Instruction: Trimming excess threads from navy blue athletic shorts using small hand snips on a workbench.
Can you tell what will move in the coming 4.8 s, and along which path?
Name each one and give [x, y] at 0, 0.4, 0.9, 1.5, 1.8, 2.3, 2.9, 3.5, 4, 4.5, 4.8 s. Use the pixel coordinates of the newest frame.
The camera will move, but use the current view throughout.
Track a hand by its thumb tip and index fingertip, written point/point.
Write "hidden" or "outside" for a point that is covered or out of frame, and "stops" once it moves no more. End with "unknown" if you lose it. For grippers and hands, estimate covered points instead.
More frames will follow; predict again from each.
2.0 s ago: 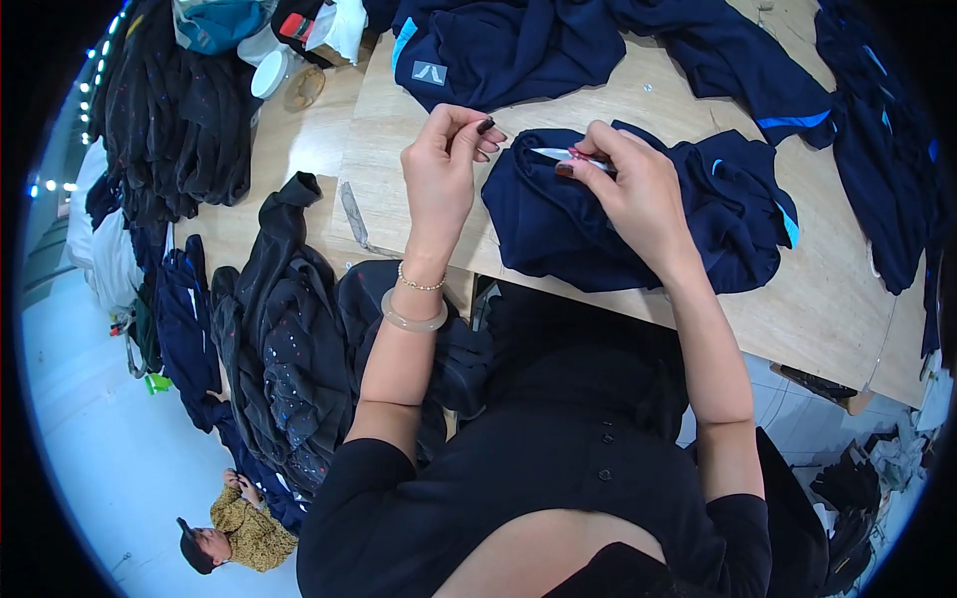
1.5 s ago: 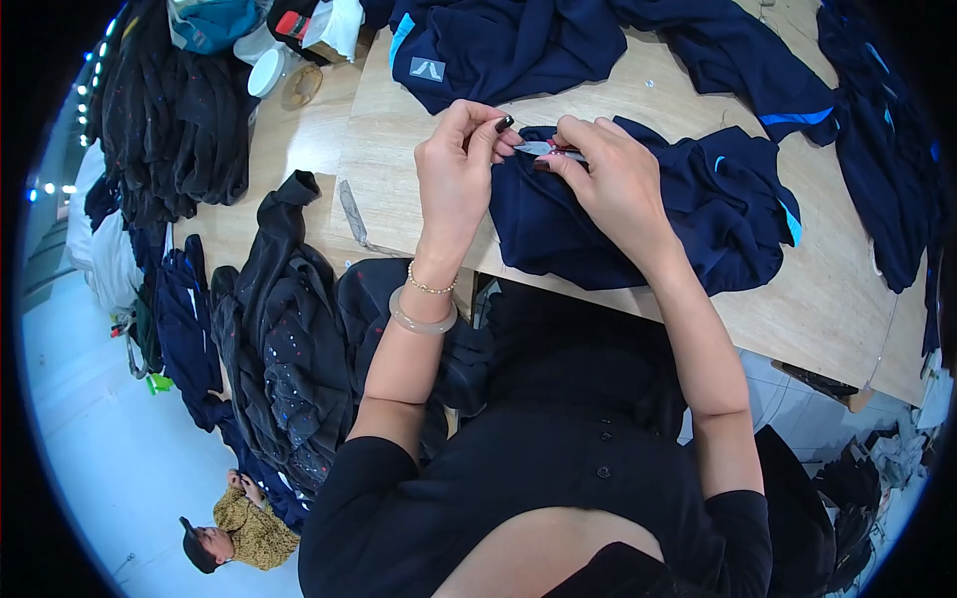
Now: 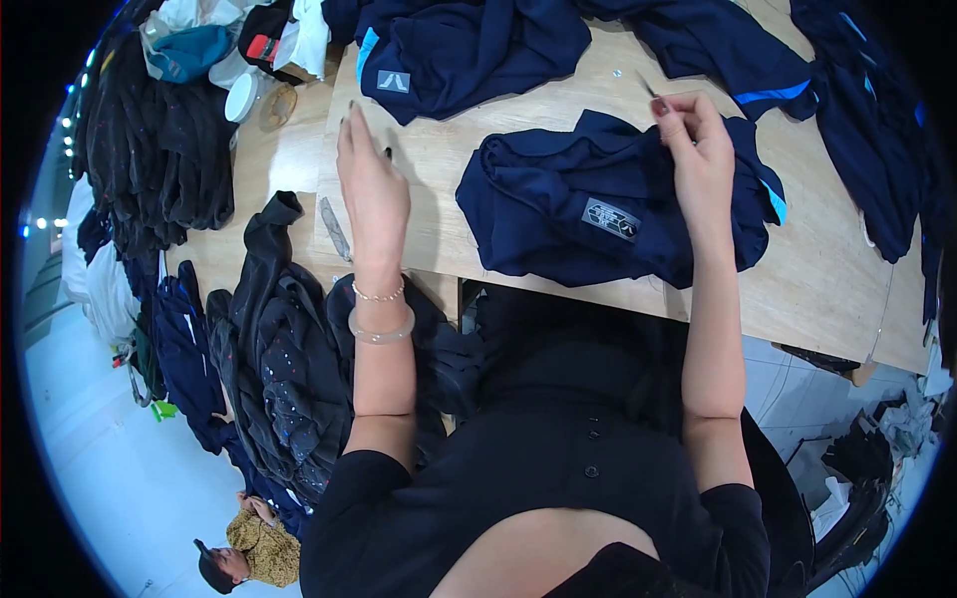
navy athletic shorts with light blue stripes: [613, 202] [626, 200] [625, 201] [622, 199] [621, 199] [621, 200] [625, 198] [624, 194] [637, 188] [626, 189] [623, 191]
small red-handled thread snips: [655, 99] [633, 100] [608, 116] [608, 117] [597, 118] [594, 121] [812, 177] [785, 243] [800, 215] [805, 220] [806, 226]
left hand: [374, 153]/[359, 113] [563, 140]/[560, 133] [550, 119]/[554, 114] [550, 110]/[553, 104] [552, 107]/[555, 101] [553, 108]/[558, 101] [424, 217]/[428, 222] [456, 112]/[471, 126] [430, 107]/[455, 96] [386, 118]/[418, 107] [416, 121]/[453, 94]
right hand: [657, 103]/[658, 106] [634, 110]/[632, 117] [592, 116]/[608, 123] [615, 127]/[622, 110] [602, 126]/[604, 106] [602, 127]/[599, 109] [812, 182]/[805, 164] [766, 226]/[754, 227] [779, 201]/[769, 202] [796, 213]/[792, 198] [798, 220]/[793, 203]

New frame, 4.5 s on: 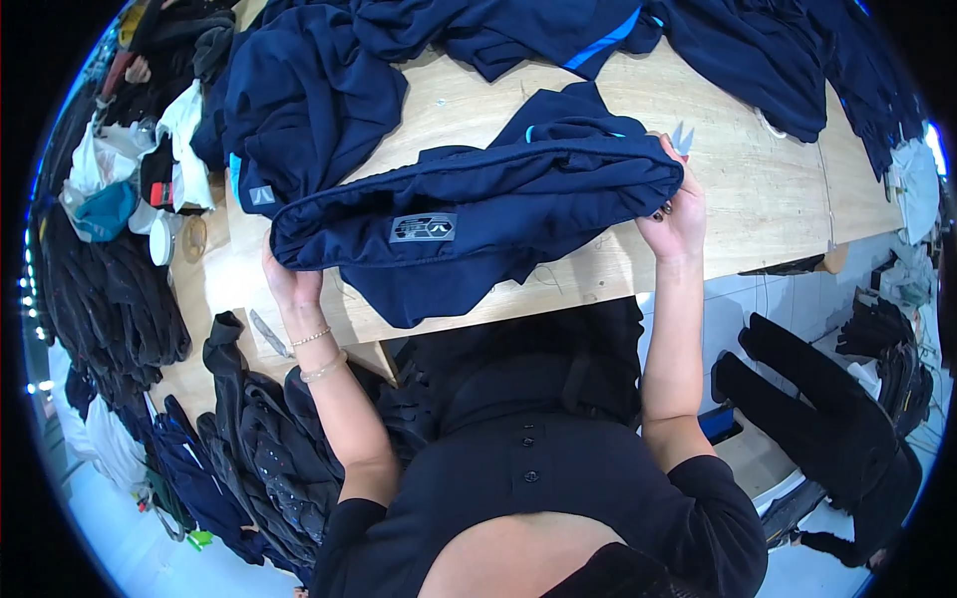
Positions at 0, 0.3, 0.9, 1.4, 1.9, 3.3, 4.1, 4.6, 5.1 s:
navy athletic shorts with light blue stripes: [478, 209] [478, 212] [489, 191] [484, 192] [490, 197] [501, 202] [562, 139] [734, 96] [521, 108]
small red-handled thread snips: [680, 149] [693, 153] [703, 164] [697, 153] [701, 152] hidden [720, 79] [702, 122] [690, 151]
left hand: [274, 225]/[294, 207] [288, 226]/[309, 191] [277, 202]/[315, 159] [288, 204]/[314, 177] [316, 214]/[316, 167] [360, 253]/[349, 260] [453, 266]/[419, 225] [527, 169]/[497, 146] [178, 216]/[174, 189]
right hand: [669, 147]/[656, 135] [684, 151]/[670, 138] [683, 143]/[676, 131] [686, 137]/[674, 116] [667, 156]/[664, 119] [662, 184]/[681, 173] [673, 88]/[656, 60] unknown

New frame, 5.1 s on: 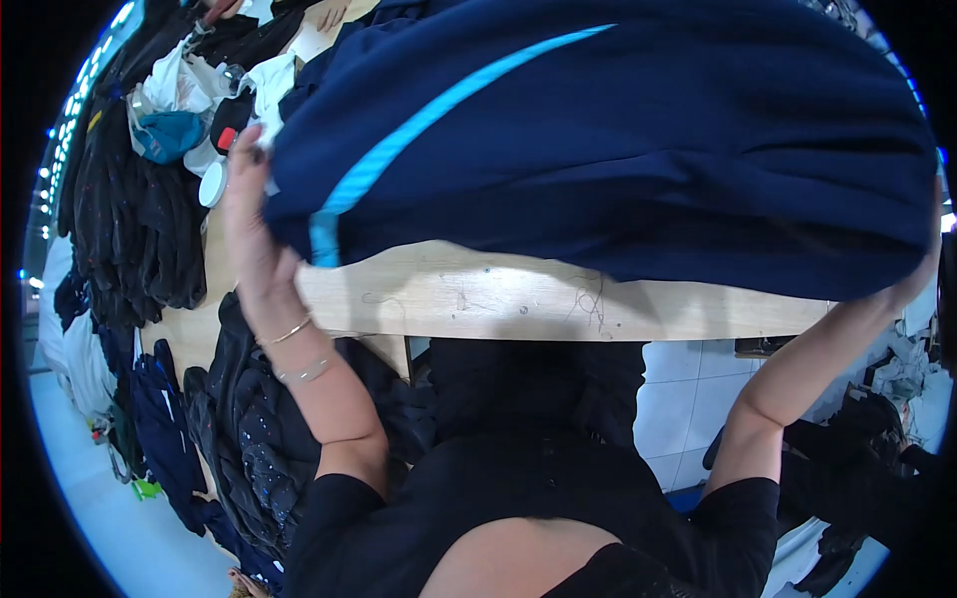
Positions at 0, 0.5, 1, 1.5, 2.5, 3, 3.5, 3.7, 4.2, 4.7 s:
navy athletic shorts with light blue stripes: [598, 149] [528, 250] [508, 241] [505, 245] [508, 247] [525, 251] [525, 251] [529, 251] stops
small red-handled thread snips: [705, 213] [695, 232] [698, 235] [699, 218] [659, 233] [694, 212] [662, 209] [661, 209] [607, 232] [586, 253]
left hand: [274, 151]/[272, 128] [464, 191]/[459, 174] [645, 223]/[647, 211] [626, 197]/[626, 199] [629, 194]/[627, 196] [479, 202]/[491, 212] [536, 253]/[533, 247] [554, 256]/[551, 249] [542, 246]/[536, 233] [545, 241]/[538, 224]
right hand: [899, 196]/[911, 151] [671, 221]/[664, 225] [678, 224]/[666, 226] [696, 226]/[694, 217] [653, 240]/[666, 238] [703, 214]/[680, 209] [675, 204]/[649, 200] [674, 203]/[648, 200] [610, 241]/[612, 225] [585, 259]/[593, 252]

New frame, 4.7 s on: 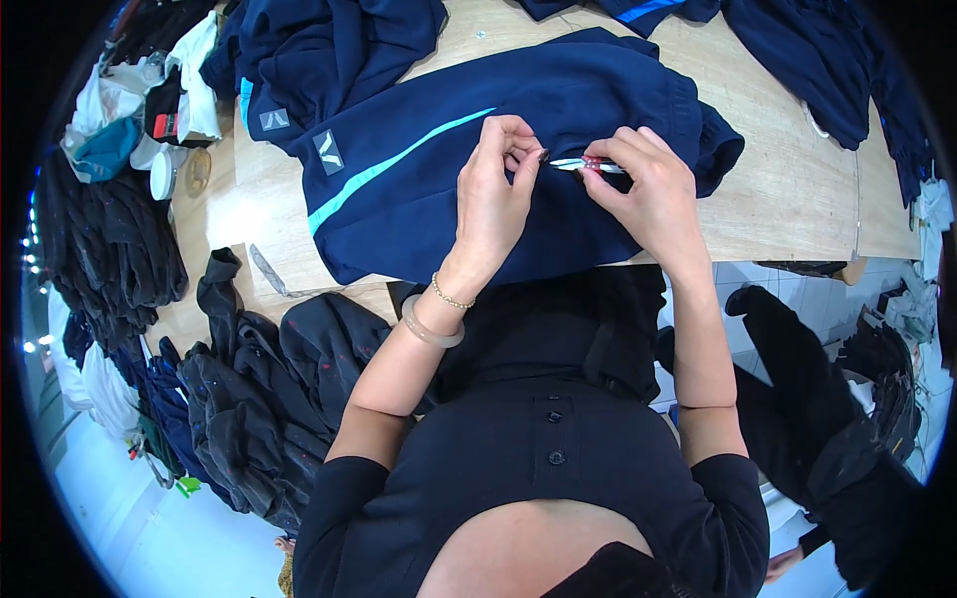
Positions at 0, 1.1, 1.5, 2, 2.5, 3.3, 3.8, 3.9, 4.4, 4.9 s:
navy athletic shorts with light blue stripes: [523, 164] [507, 169] [512, 166] [509, 166] [509, 165] [508, 163] [505, 163] [504, 166] [492, 169] [537, 140]
small red-handled thread snips: [589, 164] [623, 140] [597, 121] [572, 96] [582, 96] [550, 104] [531, 104] [538, 94] [730, 132] [736, 86]
left hand: [536, 152]/[524, 132] [347, 182]/[346, 168] [486, 117]/[485, 111] [484, 116]/[485, 111] [455, 104]/[465, 102] [480, 109]/[479, 99] [476, 106]/[474, 96] [435, 98]/[436, 89] [320, 218]/[329, 224] [371, 102]/[392, 79]
right hand: [588, 172]/[599, 162] [624, 151]/[624, 137] [597, 129]/[596, 118] [569, 104]/[576, 92] [579, 105]/[585, 93] [548, 109]/[558, 99] [528, 107]/[541, 99] [545, 99]/[557, 87] [707, 132]/[704, 133] [690, 79]/[680, 60]

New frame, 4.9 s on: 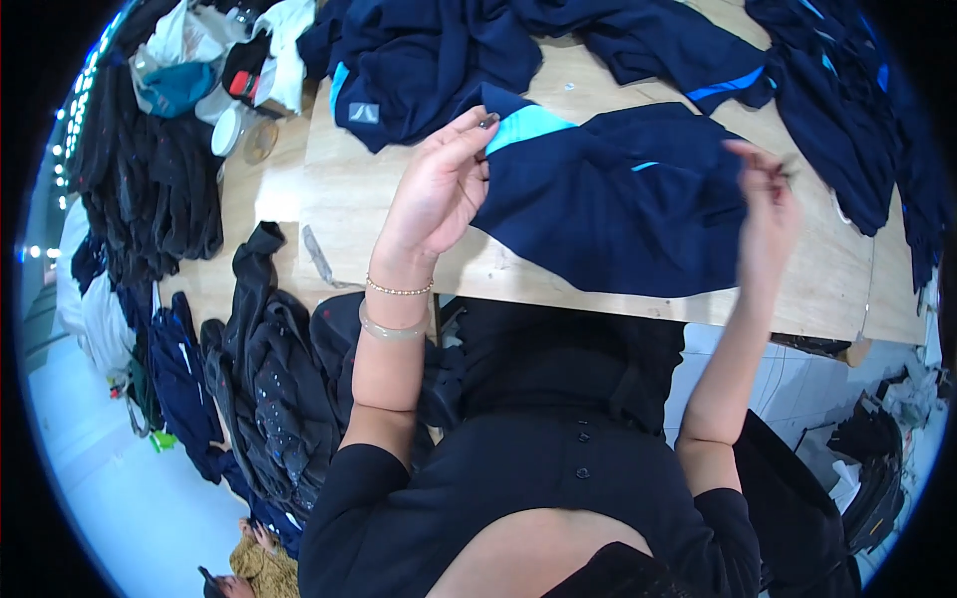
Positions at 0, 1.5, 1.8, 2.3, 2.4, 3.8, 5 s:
navy athletic shorts with light blue stripes: [621, 194] [666, 197] [656, 200] [665, 200] [664, 199] [701, 184] [702, 186]
small red-handled thread snips: [781, 175] [818, 245] [814, 251] [814, 259] [813, 260] [690, 229] [688, 230]
left hand: [482, 124]/[499, 108] [537, 159]/[549, 155] [522, 171]/[540, 163] [574, 164]/[578, 165] [571, 163]/[572, 166] [619, 184]/[638, 170] [620, 184]/[638, 172]
right hand: [744, 164]/[739, 146] [788, 226]/[785, 226] [780, 236]/[777, 238] [780, 242]/[778, 246] [782, 245]/[779, 242] [690, 239]/[686, 230] [687, 240]/[683, 226]

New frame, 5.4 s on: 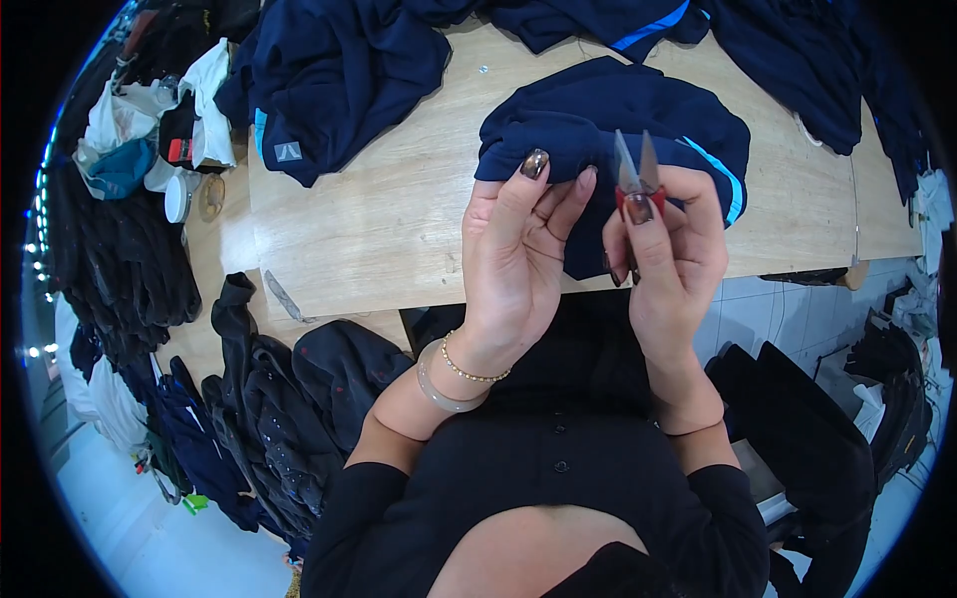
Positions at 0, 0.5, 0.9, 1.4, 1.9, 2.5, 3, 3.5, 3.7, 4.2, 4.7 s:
small red-handled thread snips: [639, 190] [613, 197] [616, 196] [617, 198] [645, 190] [617, 202] [618, 202] [618, 204] [657, 195] [655, 186] [711, 188]
right hand: [636, 205]/[632, 184] [615, 211]/[613, 197] [619, 209]/[612, 196] [616, 212]/[613, 193] [651, 203]/[647, 183] [616, 220]/[616, 203] [612, 218]/[616, 202] [613, 225]/[616, 198] [655, 216]/[657, 186] [660, 200]/[648, 179] [680, 184]/[674, 138]

